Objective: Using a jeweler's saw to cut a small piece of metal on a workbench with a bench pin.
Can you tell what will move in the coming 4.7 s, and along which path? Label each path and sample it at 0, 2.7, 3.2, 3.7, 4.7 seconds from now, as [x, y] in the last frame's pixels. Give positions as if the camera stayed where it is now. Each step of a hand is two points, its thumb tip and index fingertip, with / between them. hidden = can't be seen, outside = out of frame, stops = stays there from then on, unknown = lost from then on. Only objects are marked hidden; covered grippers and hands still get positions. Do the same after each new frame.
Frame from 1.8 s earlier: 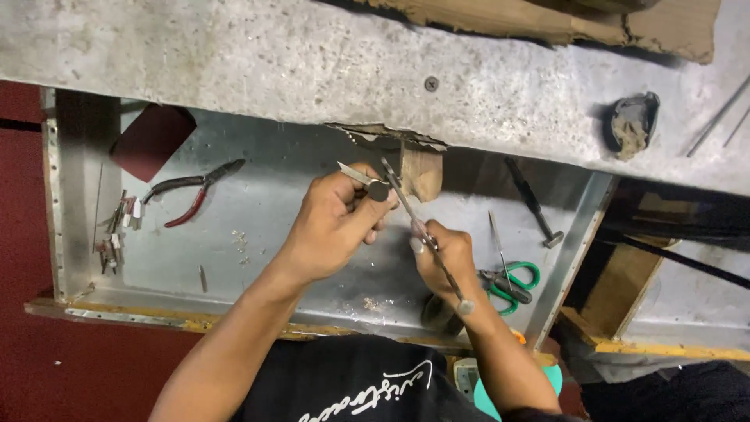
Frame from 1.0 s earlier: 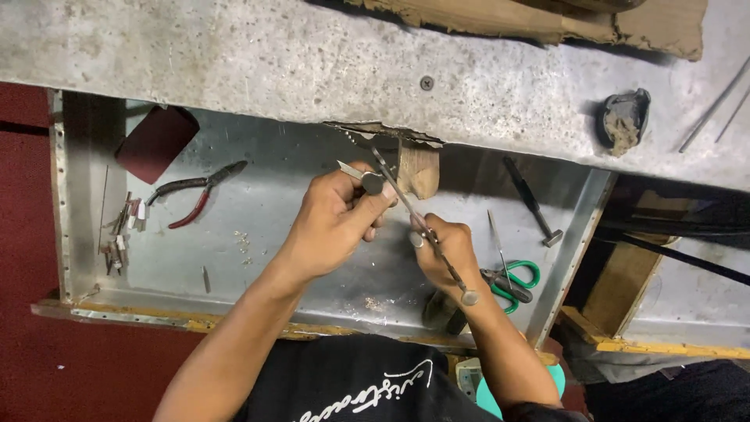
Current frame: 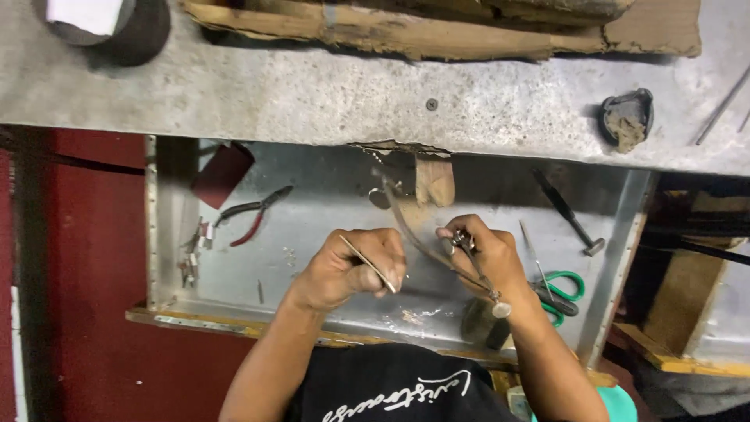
jeweler's saw: [431, 246] hidden hidden hidden [728, 192]
thin flat metal strip: [367, 263] [334, 211] stops
left hand: [383, 280]/[394, 281] outside outside [411, 300]/[410, 283] [437, 221]/[434, 219]

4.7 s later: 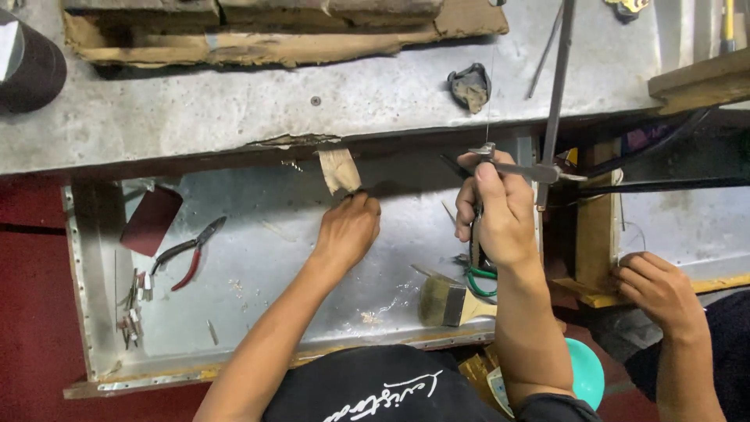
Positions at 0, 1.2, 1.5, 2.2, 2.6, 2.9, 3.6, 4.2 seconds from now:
jeweler's saw: [551, 117] [544, 110] [549, 118] [572, 139] [489, 181] [481, 168] [467, 194] [558, 242]
small silver metal piece: hidden hidden hidden hidden [334, 243] [341, 241] [352, 243] [478, 204]
left hand: [373, 216]/[371, 216] [313, 226]/[319, 222] [309, 223]/[312, 220] [315, 228]/[316, 223] [332, 244]/[331, 237] [333, 239]/[338, 236] [328, 233]/[327, 230] [344, 269]/[340, 262]
right hand: [488, 165]/[462, 163] [483, 181]/[462, 183] [484, 190]/[461, 191] [472, 199]/[464, 194] [376, 234]/[373, 230] [348, 241]/[349, 236] [357, 243]/[353, 228] [470, 209]/[485, 199]

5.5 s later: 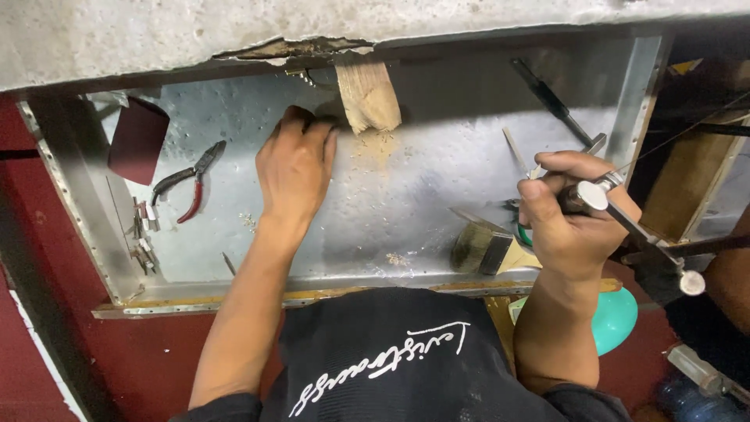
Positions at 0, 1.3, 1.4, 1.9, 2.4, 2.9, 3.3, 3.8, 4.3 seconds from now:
jeweler's saw: [662, 240] [618, 233] [614, 238] [599, 226] [611, 231] [727, 102] [696, 115] [694, 134] [678, 134]
red and black handled pliers: [193, 175] [193, 175] [193, 175] [188, 179] [193, 201] [327, 216] [360, 208] [362, 225] [380, 214]
small silver metal piece: [536, 172] [499, 179] [500, 177] [490, 177] [471, 183] [452, 189] [441, 186] [436, 192] [429, 193]
left hand: [333, 133]/[327, 131] [211, 188]/[180, 162] [208, 188]/[179, 163] [189, 183]/[185, 174] [201, 188]/[197, 183] [338, 231]/[350, 166] [358, 233]/[378, 176] [355, 250]/[388, 191] [363, 244]/[394, 186]
right hand: [527, 177]/[545, 160] [488, 185]/[506, 168] [487, 183]/[506, 167] [478, 182]/[498, 166] [474, 191]/[488, 173] [447, 199]/[456, 177] [436, 198]/[448, 172] [435, 201]/[437, 176] [427, 203]/[427, 179]

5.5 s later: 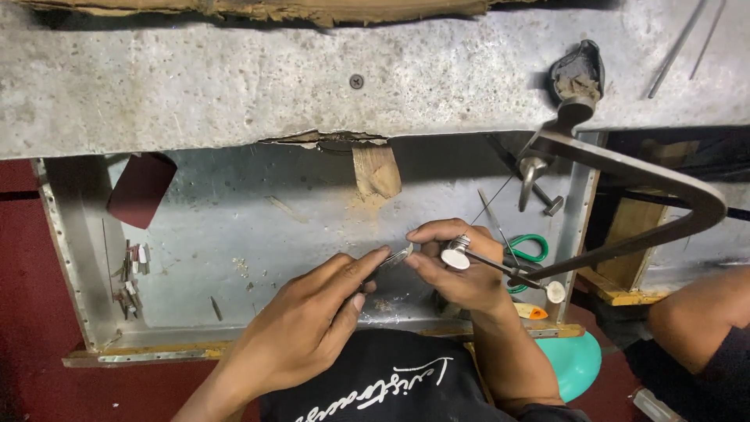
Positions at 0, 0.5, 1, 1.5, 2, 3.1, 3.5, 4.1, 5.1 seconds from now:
jeweler's saw: [615, 205] [578, 197] [619, 160] [605, 164] [436, 199] [404, 195] [405, 200] [401, 209] [403, 209]
red and black handled pliers: [381, 267] [374, 263] [376, 264] [375, 260] [349, 226] hidden hidden hidden hidden
small silver metal piece: [407, 250] [396, 247] [401, 249] [399, 245] [364, 204] stops
left hand: [361, 301]/[386, 246] [357, 296]/[379, 242] [353, 299]/[379, 244] [358, 292]/[380, 241] [342, 260]/[353, 197] [337, 263]/[354, 197] stops
right hand: [406, 254]/[414, 237] [396, 251]/[404, 235] [409, 247]/[410, 236] [403, 247]/[405, 235] [396, 230]/[386, 220] [380, 218]/[392, 223] [380, 218]/[394, 225] [388, 214]/[393, 222] [394, 215]/[395, 230]

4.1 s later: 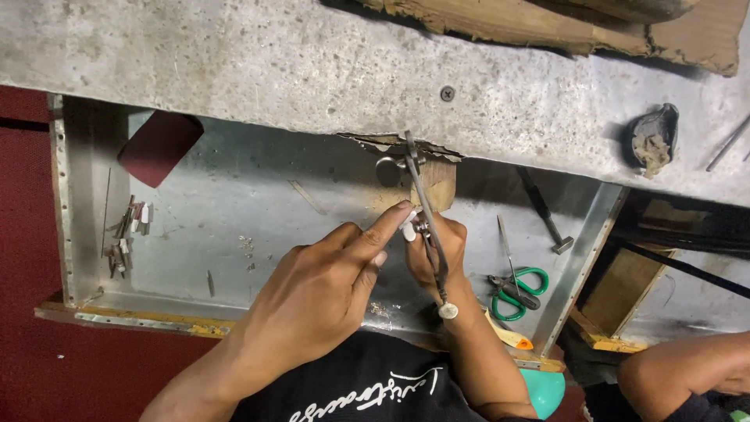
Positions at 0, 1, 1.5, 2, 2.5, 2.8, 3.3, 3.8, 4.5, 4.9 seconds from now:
jeweler's saw: [429, 223] [429, 223] [430, 234] [434, 242] [432, 242] [431, 228] [430, 246] [431, 247] [426, 225] [422, 224]
right hand: [416, 225]/[416, 233] [419, 226]/[417, 241] [416, 229]/[417, 249] [412, 238]/[415, 257] [416, 236]/[418, 252] [410, 223]/[412, 238] [417, 235]/[410, 242] [420, 238]/[414, 246] [413, 210]/[420, 233] [414, 211]/[421, 230]

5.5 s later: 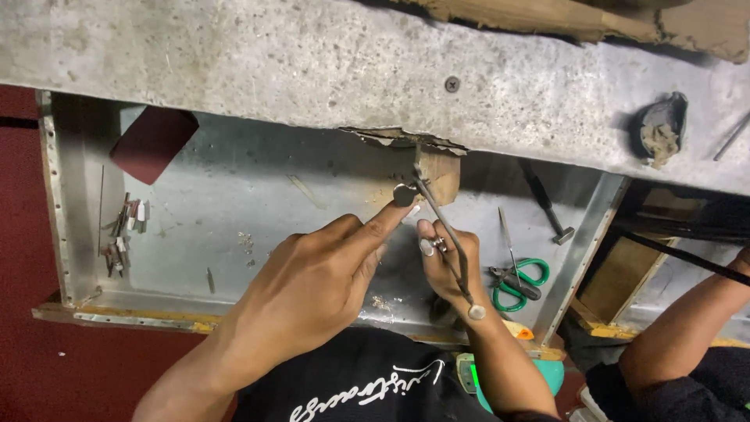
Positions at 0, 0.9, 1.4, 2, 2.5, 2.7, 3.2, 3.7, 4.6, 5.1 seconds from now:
jeweler's saw: [446, 237] [442, 230] [436, 216] [423, 215] [435, 216] [443, 230] [452, 235] [444, 237] [446, 227] [441, 212]
red and black handled pliers: hidden hidden hidden hidden hidden [380, 237] [396, 244] [398, 245] [406, 234] hidden
small silver metal piece: [416, 209] [414, 208] [413, 209] [412, 210] [415, 208] [421, 210] [433, 220] [434, 218] stops
left hand: [374, 258]/[407, 197] [373, 256]/[405, 199] [373, 258]/[409, 197] [374, 256]/[404, 199] [376, 253]/[408, 197] [364, 266]/[394, 218] [381, 269]/[409, 227] [387, 268]/[412, 224] [385, 260]/[424, 207] [384, 260]/[422, 208]
right hand: [422, 223]/[435, 248] [424, 221]/[438, 246] [419, 210]/[434, 234] [411, 209]/[441, 221] [416, 213]/[448, 232] [417, 229]/[436, 255] [419, 232]/[438, 263] [418, 232]/[435, 258] [428, 220]/[435, 241] [427, 213]/[430, 227]

